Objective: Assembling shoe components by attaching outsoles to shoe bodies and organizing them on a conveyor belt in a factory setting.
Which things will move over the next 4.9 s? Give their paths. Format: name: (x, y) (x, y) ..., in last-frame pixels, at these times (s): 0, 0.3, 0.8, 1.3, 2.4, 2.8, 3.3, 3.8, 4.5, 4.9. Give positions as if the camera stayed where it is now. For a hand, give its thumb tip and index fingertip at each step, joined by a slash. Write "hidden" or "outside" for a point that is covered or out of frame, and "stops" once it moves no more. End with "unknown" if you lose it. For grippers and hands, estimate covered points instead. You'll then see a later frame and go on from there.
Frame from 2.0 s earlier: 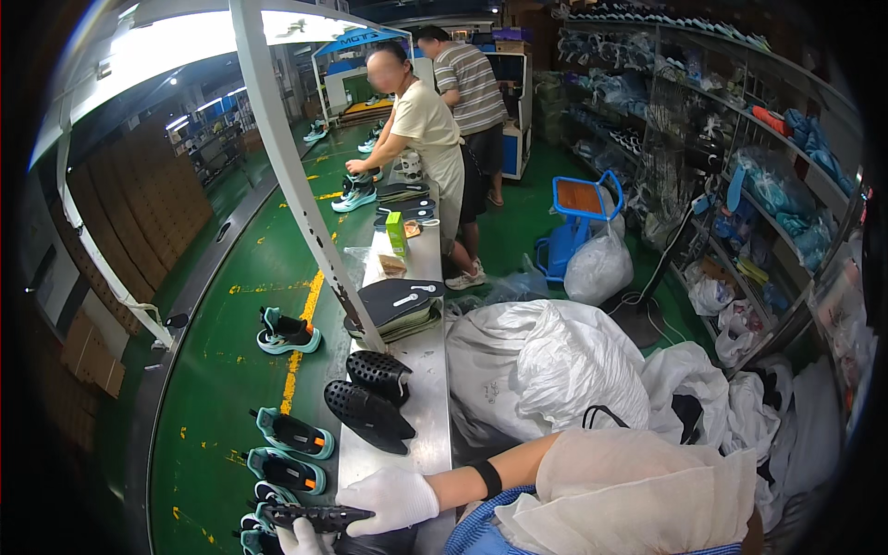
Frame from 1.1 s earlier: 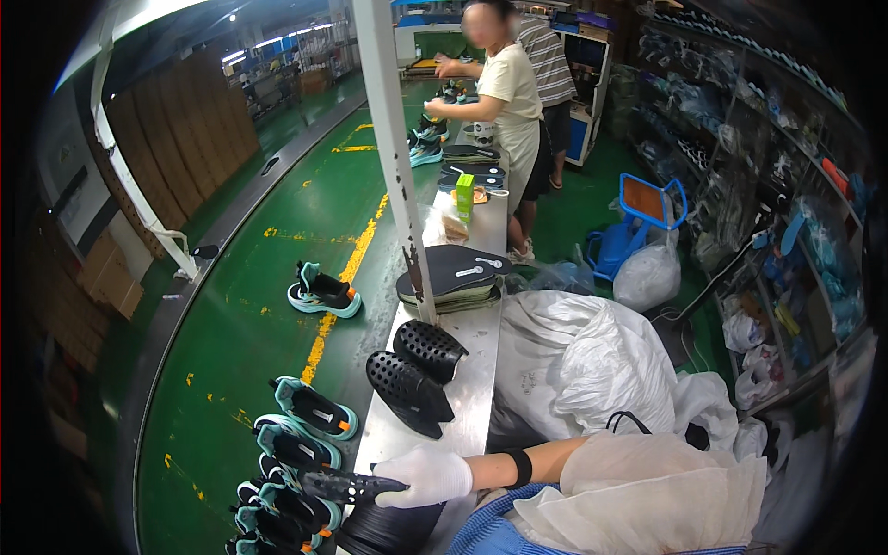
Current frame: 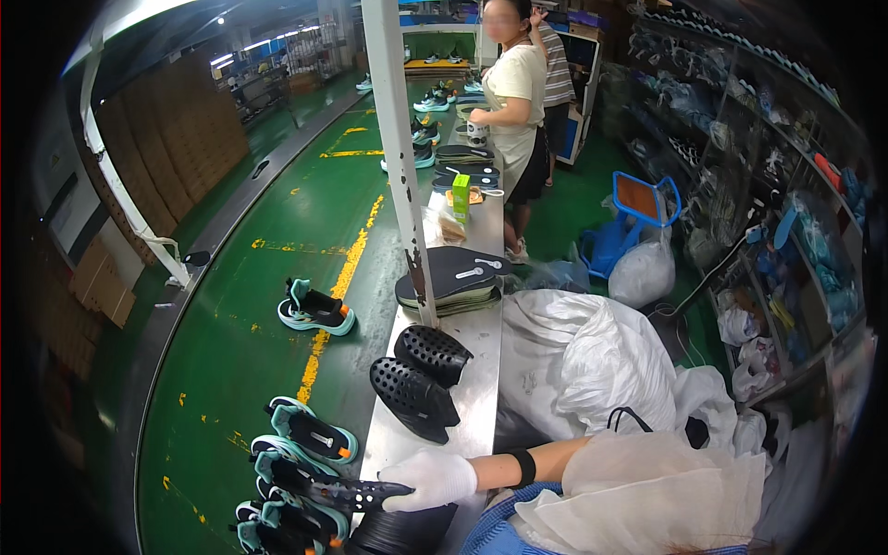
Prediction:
black perforated shoe insert: (358, 494) (358, 499) outside outside hidden hidden hidden hidden hidden hidden
black and teal sneaker: hidden (282, 554) (274, 550) (273, 552) (273, 549) (272, 540) (273, 544) outside hidden hidden
left hand: outside (289, 529)/(282, 525) outside/(301, 552) outside/(309, 551) (330, 541)/(325, 545) (335, 540)/(323, 534) (326, 538)/(326, 540) outside outside outside
right hand: (389, 505)/(391, 487) (388, 510)/(391, 492) outside/(374, 532) outside/(303, 531) (285, 551)/(286, 542) (287, 540)/(285, 528) outside/(293, 550) (437, 550)/(436, 535) (410, 530)/(415, 516) (407, 530)/(414, 516)

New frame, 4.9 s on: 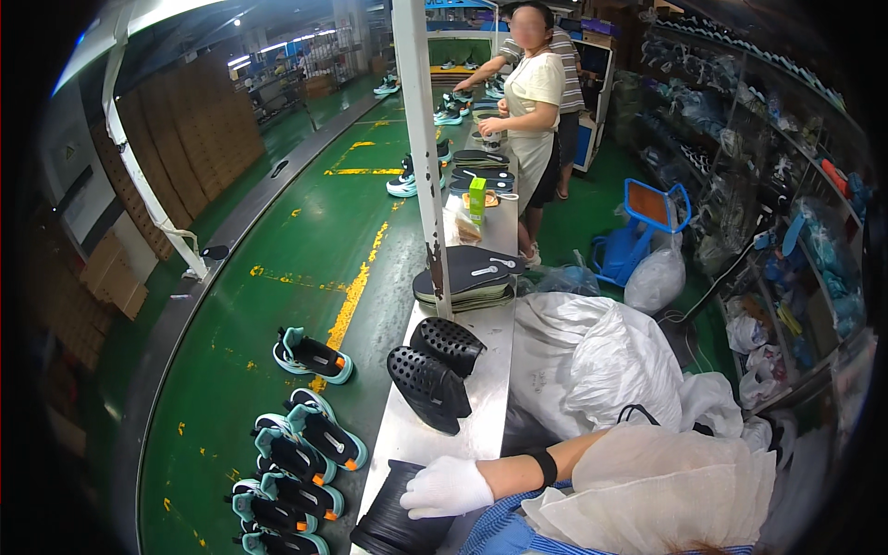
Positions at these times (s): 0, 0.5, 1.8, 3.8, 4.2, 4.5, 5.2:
right hand: (413, 516)/(421, 502) (423, 511)/(430, 499) outside outside outside outside outside

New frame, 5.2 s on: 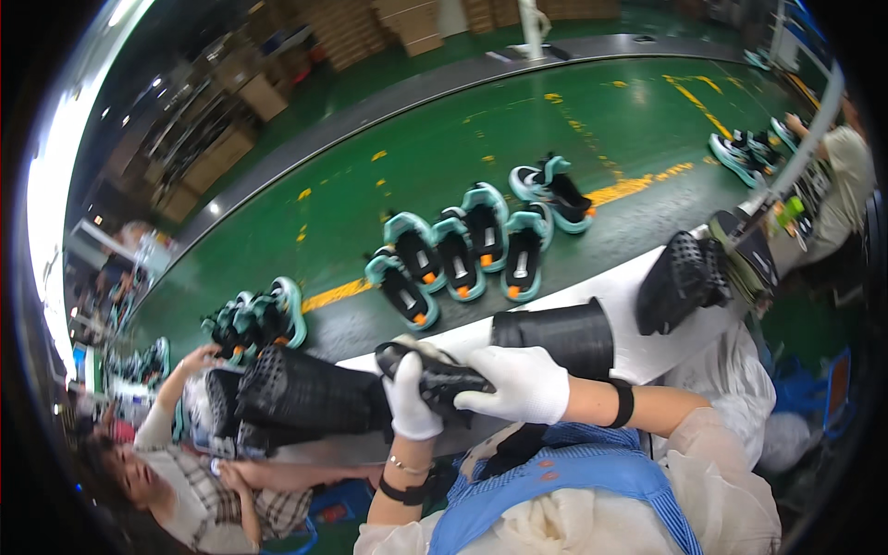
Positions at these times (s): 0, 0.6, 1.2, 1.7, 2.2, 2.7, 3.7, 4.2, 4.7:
black perforated shoe insert: (433, 375) (532, 308) (583, 285) (497, 284) hidden hidden hidden hidden hidden
black and teal sneaker: (402, 289) (389, 293) (452, 271) (451, 259) (424, 267) (418, 257) (409, 271) (393, 269) (393, 284)
left hand: (410, 357)/(416, 346) (422, 284)/(402, 272) (483, 260)/(475, 259) (491, 305)/(487, 289) (468, 308)/(458, 298) (459, 317)/(464, 299) (442, 327)/(454, 302) (435, 328)/(438, 312) (413, 313)/(400, 309)
right hand: (461, 396)/(471, 369) (547, 328)/(554, 319) (597, 310)/(605, 307) (522, 295)/(538, 288) (444, 281)/(457, 274) (418, 272)/(418, 266) (409, 275)/(403, 269) (392, 282)/(400, 280) (541, 295)/(558, 289)

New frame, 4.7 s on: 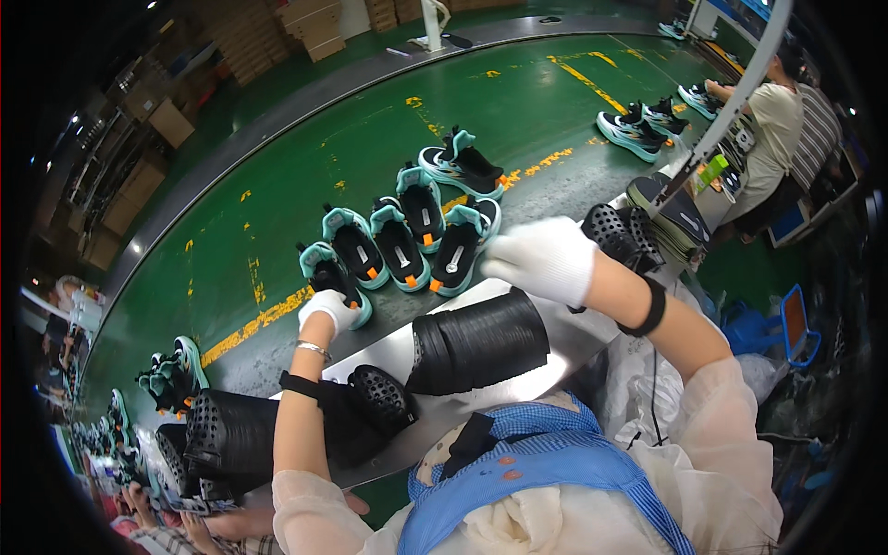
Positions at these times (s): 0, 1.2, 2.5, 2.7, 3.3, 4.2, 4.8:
black perforated shoe insert: hidden hidden (526, 270) (481, 281) (379, 260) (327, 276) hidden
black and teal sneaker: (333, 283) (277, 299) stops
black and teal sneaker: (357, 248) (357, 248) (357, 248) (357, 248) (357, 248) (315, 276) (313, 279)
black and teal sneaker: (465, 247) (438, 212) (422, 206) stops
black and teal sneaker: (462, 166) (465, 173) (482, 193) stops
left hand: (358, 310)/(344, 308) (442, 206)/(440, 205) (503, 308)/(501, 274) (477, 302)/(489, 274) (371, 257)/(379, 247) (362, 300)/(357, 296) (370, 308)/(370, 301)
right hand: (490, 268)/(506, 261) (501, 194)/(499, 191) (556, 252)/(551, 250) (500, 250)/(489, 255) (405, 280)/(426, 264) (334, 272)/(355, 268) (318, 285)/(319, 283)

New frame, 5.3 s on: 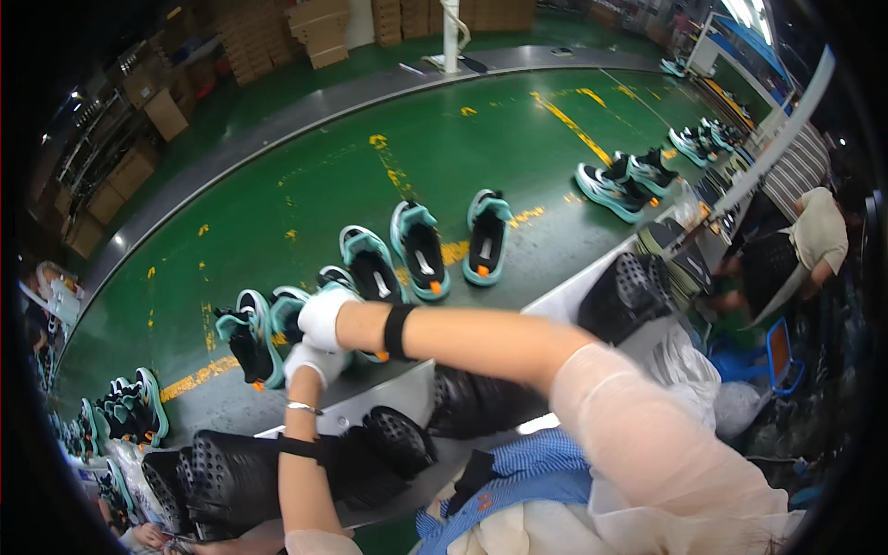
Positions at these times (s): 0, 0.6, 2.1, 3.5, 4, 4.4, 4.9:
black perforated shoe insert: hidden hidden (422, 414) (546, 306) (549, 299) (567, 302) (501, 291)
left hand: (334, 348)/(322, 336) (428, 381)/(421, 360) (405, 438)/(391, 418) (350, 300)/(322, 276) (404, 285)/(384, 266) (440, 280)/(422, 263) (426, 297)/(410, 288)
right hand: (312, 338)/(319, 331) (569, 349)/(568, 348) (436, 414)/(438, 415) (562, 334)/(569, 324) (562, 329)/(571, 317) (578, 334)/(583, 322) (490, 296)/(498, 284)

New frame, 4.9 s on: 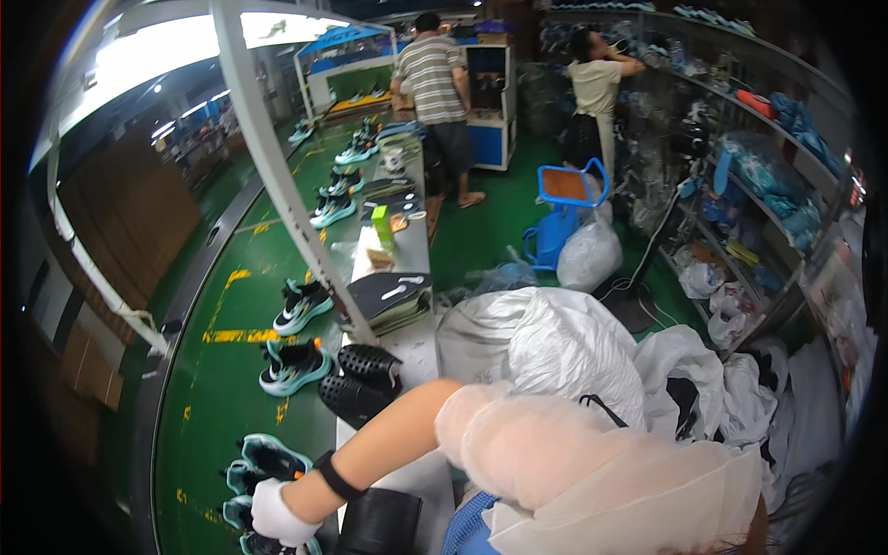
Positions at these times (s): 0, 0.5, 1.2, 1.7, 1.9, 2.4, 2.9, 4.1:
black perforated shoe insert: (293, 529) (279, 546) hidden hidden hidden hidden hidden hidden
black and teal sneaker: (267, 518) (267, 518) (267, 518) (267, 518) (267, 518) (267, 518) (267, 518) outside
black and teal sneaker: (250, 480) (250, 480) (250, 480) (250, 480) (250, 480) (250, 480) (263, 534) (260, 509)
black and teal sneaker: (273, 458) (273, 458) (273, 458) (273, 458) (273, 458) (273, 458) (273, 503) (277, 480)
left hand: (304, 546)/(297, 547) (322, 540)/(318, 545) outside outside outside outside outside outside
right hand: (295, 536)/(292, 522) (295, 545)/(301, 528) outside outside outside outside (281, 541)/(276, 529) (274, 516)/(268, 513)

